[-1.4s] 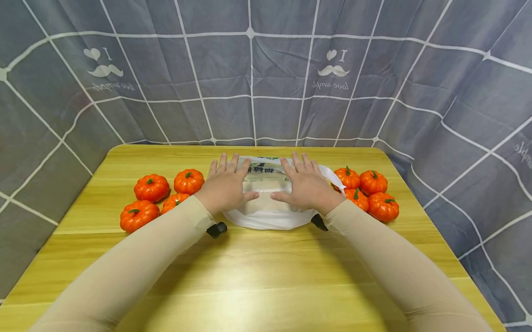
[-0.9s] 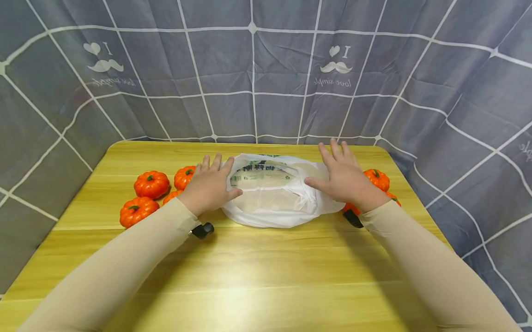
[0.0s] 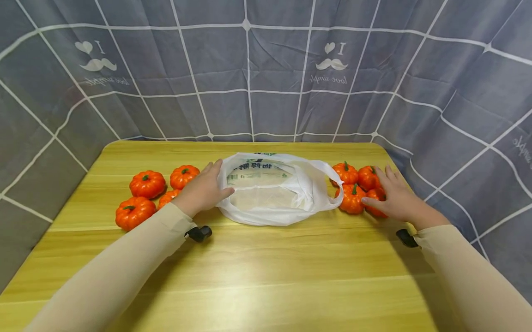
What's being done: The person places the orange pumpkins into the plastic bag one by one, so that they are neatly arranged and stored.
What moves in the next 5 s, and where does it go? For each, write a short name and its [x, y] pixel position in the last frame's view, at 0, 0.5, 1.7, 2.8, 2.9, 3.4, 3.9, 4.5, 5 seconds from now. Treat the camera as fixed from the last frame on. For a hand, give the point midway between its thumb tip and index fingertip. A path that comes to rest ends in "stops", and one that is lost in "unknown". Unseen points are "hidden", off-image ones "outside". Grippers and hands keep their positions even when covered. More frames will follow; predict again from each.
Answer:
small orange pumpkin: [376, 203] [378, 201] [381, 195] [291, 169] [281, 171] [249, 173] [242, 176] stops
left hand: [223, 174] [221, 173] [217, 166] stops
right hand: [366, 183] [371, 196] [375, 194] [287, 170] [277, 171] [245, 173] [240, 175] [239, 177] [257, 169]

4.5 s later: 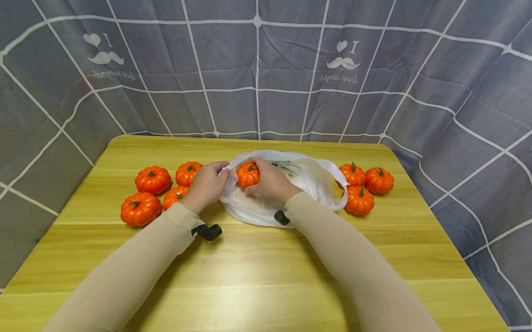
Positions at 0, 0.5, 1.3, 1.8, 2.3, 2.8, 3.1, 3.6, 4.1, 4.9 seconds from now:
small orange pumpkin: [358, 200] [358, 200] [358, 200] [361, 198] [361, 199] [360, 199] [362, 196] [364, 170] [321, 159] [284, 174]
right hand: [245, 175] [264, 167] [357, 174] [353, 194] [352, 199] [351, 199] [354, 195] [359, 169] [315, 159] [279, 173]

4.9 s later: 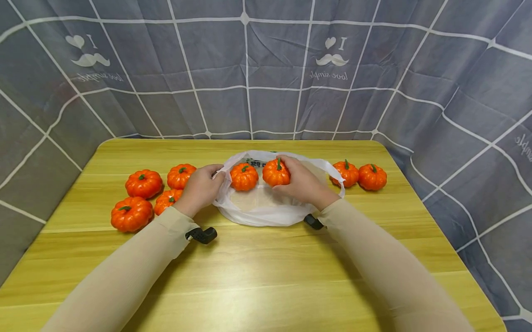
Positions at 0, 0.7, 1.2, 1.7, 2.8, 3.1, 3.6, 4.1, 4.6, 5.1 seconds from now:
right hand: [272, 172] [269, 178] [267, 177] [267, 176] [271, 171] [287, 152] [337, 135] [343, 151] [339, 164] [337, 170]

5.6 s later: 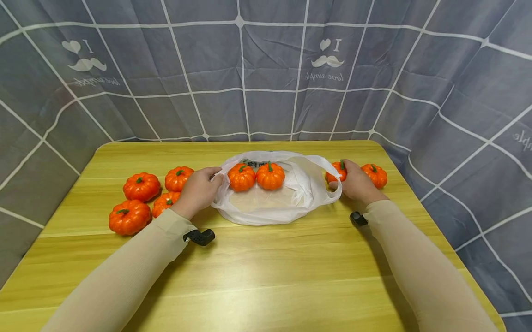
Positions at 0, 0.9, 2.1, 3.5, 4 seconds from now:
small orange pumpkin: [337, 173] [337, 174] [335, 135] [297, 175] [297, 176]
right hand: [334, 172] [334, 172] [331, 135] [293, 174] [295, 176]

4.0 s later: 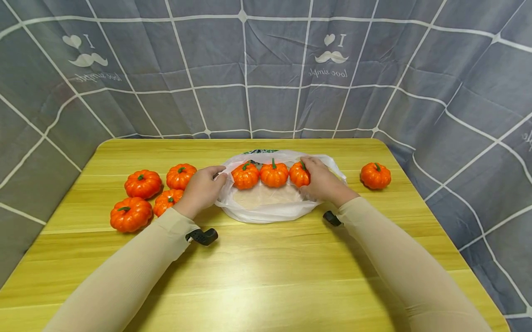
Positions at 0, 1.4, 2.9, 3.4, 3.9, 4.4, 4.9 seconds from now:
right hand: [298, 174] [298, 172] [323, 154] [337, 155] [355, 159] [369, 163] [371, 170]

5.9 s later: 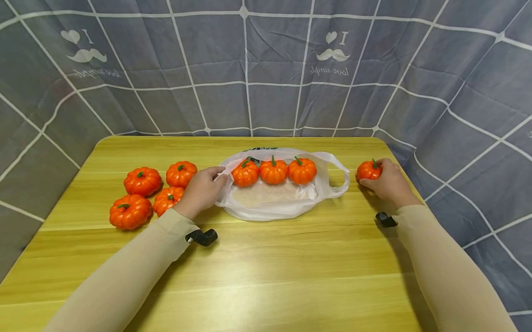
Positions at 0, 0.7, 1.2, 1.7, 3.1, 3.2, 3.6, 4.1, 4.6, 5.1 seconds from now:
small orange pumpkin: [369, 172] [322, 155] [270, 180] [253, 192] [250, 200] stops
right hand: [369, 171] [318, 156] [270, 178] [251, 190] [249, 200] stops

